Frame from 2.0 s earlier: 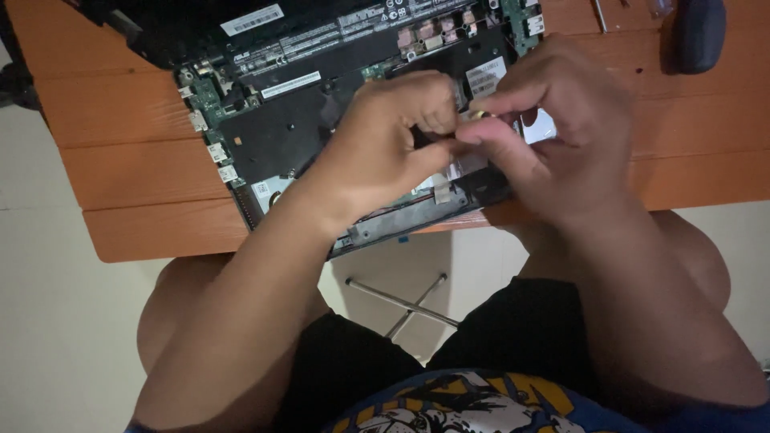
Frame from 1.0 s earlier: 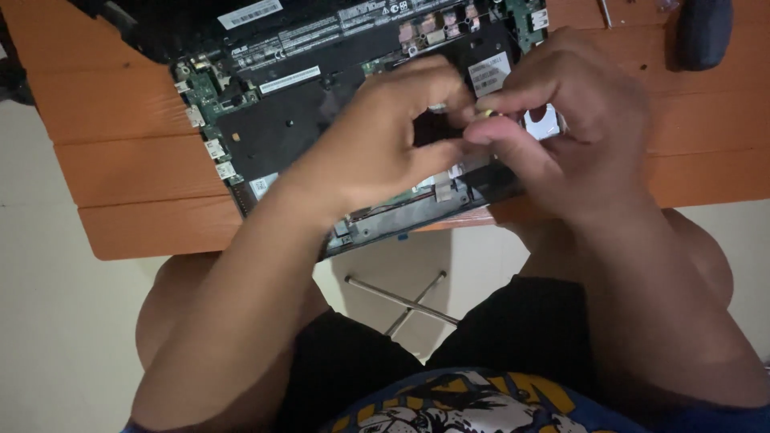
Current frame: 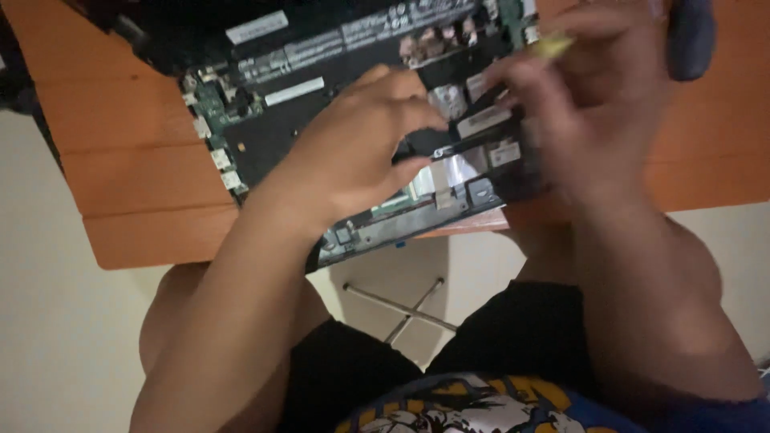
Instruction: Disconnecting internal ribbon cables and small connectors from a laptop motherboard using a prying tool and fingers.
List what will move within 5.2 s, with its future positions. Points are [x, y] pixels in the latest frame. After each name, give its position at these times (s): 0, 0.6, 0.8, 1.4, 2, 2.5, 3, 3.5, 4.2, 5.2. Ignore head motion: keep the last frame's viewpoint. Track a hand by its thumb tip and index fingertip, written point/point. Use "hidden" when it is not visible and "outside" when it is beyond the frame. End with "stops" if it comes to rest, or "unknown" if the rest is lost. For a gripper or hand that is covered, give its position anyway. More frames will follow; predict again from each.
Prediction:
thin black screwdriver with yellow cap: [527, 63] [577, 5] [550, 29] [552, 58] stops
clear purple-handled screwdriver: hidden outside outside outside outside [567, 12] [553, 64] [499, 105] [491, 127] hidden
left hand: [422, 165]/[439, 126] [430, 137]/[443, 111] [410, 123]/[440, 108] [396, 149]/[431, 160] [396, 144]/[430, 155] [395, 127]/[445, 124] [402, 119]/[446, 117] [402, 120]/[443, 119] [403, 123]/[439, 124] [423, 189]/[425, 117]
right hand: [525, 61]/[561, 32] [593, 25]/[616, 22] [557, 58]/[580, 51] outside/[634, 6] [593, 9]/outside outside/[647, 12] [494, 135]/[494, 124] [453, 150]/[452, 142] [455, 160]/[451, 151] [491, 143]/[557, 168]

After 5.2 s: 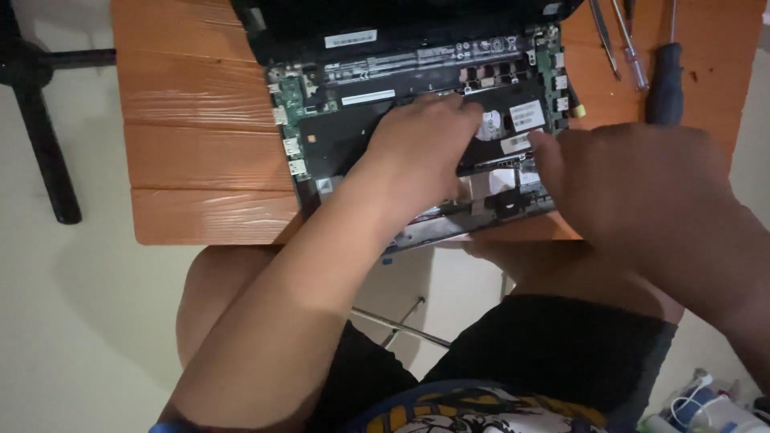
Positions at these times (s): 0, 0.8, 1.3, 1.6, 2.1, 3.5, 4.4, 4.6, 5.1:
clear purple-handled screwdriver: hidden hidden hidden hidden hidden [564, 155] [553, 168] [541, 158] [546, 160]
left hand: [469, 191]/[478, 128] [441, 181]/[469, 121] [439, 168]/[473, 122] [434, 159]/[470, 121] [494, 165]/[489, 172] [555, 170]/[534, 159] [570, 182]/[546, 169] [559, 173]/[553, 175] [559, 179]/[569, 171]
right hand: [542, 153]/[593, 179] [558, 182]/[579, 156] [537, 189]/[581, 189] [526, 184]/[565, 182] [546, 183]/[538, 162] [567, 170]/[592, 149] [621, 170]/[608, 175] [597, 161]/[609, 176] [565, 175]/[579, 172]

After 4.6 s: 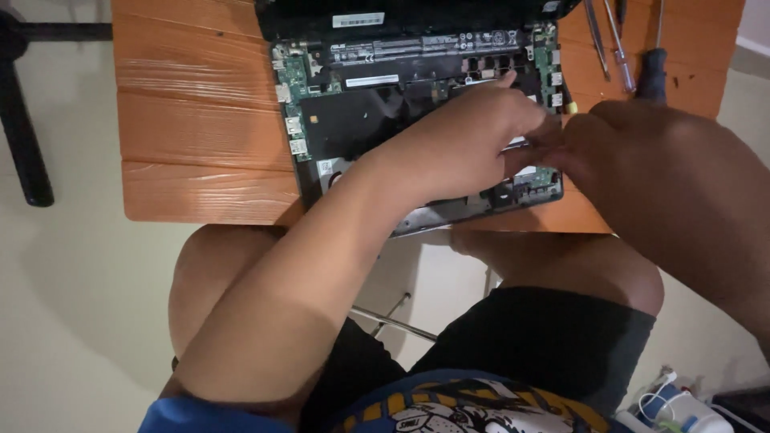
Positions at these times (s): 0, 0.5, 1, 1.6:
clear purple-handled screwdriver: [539, 147] [544, 148] [551, 162] hidden
left hand: [554, 162]/[548, 164] [555, 167]/[564, 161] [562, 173]/[547, 149] [552, 155]/[529, 157]
right hand: [589, 154]/[600, 169] [560, 165]/[573, 162] [560, 165]/[578, 166] [565, 144]/[612, 180]

